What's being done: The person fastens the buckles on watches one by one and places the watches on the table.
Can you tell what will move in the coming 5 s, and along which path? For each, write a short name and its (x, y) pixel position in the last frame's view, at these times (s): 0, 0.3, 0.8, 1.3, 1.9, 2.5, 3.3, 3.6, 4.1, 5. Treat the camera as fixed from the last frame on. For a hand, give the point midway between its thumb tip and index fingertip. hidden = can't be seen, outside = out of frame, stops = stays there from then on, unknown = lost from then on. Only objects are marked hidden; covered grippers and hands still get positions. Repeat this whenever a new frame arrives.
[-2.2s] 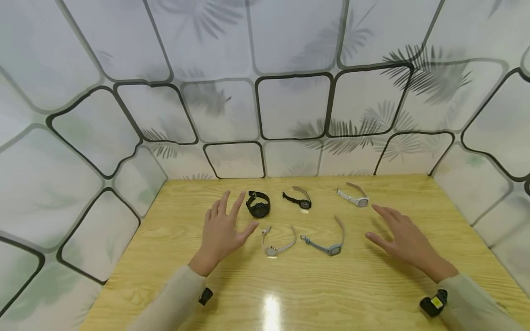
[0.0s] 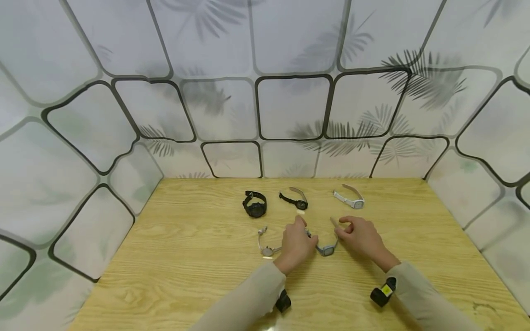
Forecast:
blue wristwatch: (327, 250) (327, 250) (323, 248) (321, 244) (321, 234) (323, 235) (321, 235) (320, 235) (321, 235) (322, 228)
left hand: (312, 231) (312, 233) (311, 231) (312, 225) (313, 211) (315, 209) (315, 212) (313, 212) (313, 214) (319, 215)
right hand: (337, 225) (336, 227) (337, 230) (339, 227) (340, 215) (341, 216) (339, 211) (337, 213) (337, 217) (330, 216)

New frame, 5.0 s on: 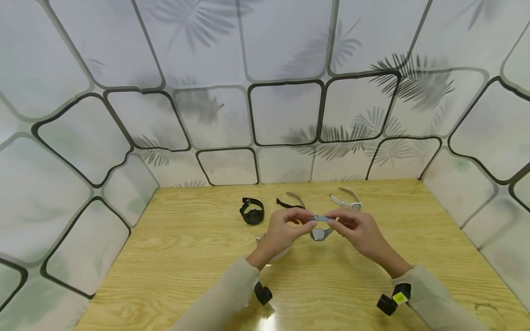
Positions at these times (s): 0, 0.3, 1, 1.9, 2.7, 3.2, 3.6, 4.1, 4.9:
blue wristwatch: (319, 233) (316, 232) (314, 232) (312, 234) (311, 237) (312, 238) stops
right hand: (327, 220) (324, 219) (322, 221) (320, 224) (320, 225) (319, 225) (319, 228) (318, 231) (318, 236)

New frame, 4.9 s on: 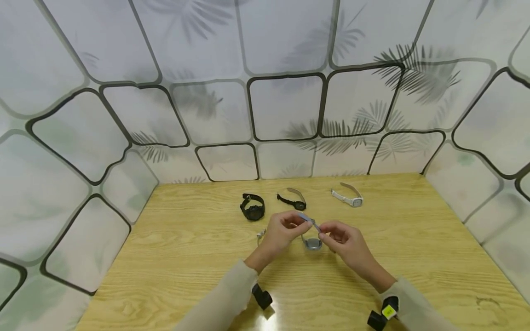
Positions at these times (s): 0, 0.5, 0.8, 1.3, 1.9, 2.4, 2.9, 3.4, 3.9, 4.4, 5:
blue wristwatch: (312, 238) (312, 240) (312, 240) (308, 229) stops
right hand: (319, 232) (317, 234) (317, 234) (325, 219) (321, 219) (324, 214) (327, 213) (327, 212) (328, 211) (327, 212) (323, 214)

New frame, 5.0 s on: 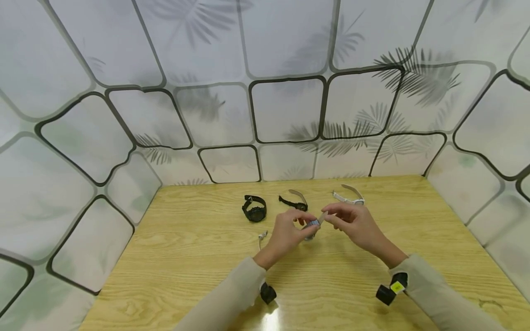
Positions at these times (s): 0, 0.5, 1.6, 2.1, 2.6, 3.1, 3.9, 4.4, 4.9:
right hand: (324, 215) (321, 214) (322, 222) stops

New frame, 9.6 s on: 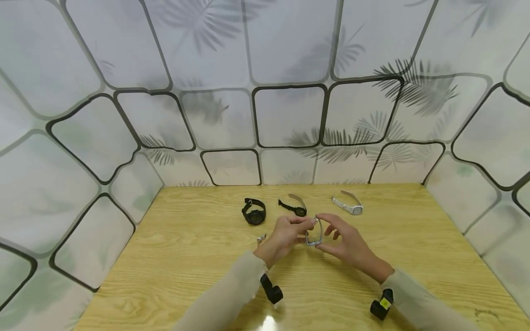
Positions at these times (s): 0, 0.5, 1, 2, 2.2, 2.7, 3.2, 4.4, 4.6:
blue wristwatch: (314, 234) (320, 232) (324, 237) (326, 232) stops
left hand: (315, 220) (319, 225) (323, 236) (324, 230) (325, 229) (327, 227) (326, 228) (304, 217) (289, 220)
right hand: (317, 231) (322, 230) (326, 232) (327, 229) (328, 229) (328, 227) (328, 227) (322, 222) (312, 231)

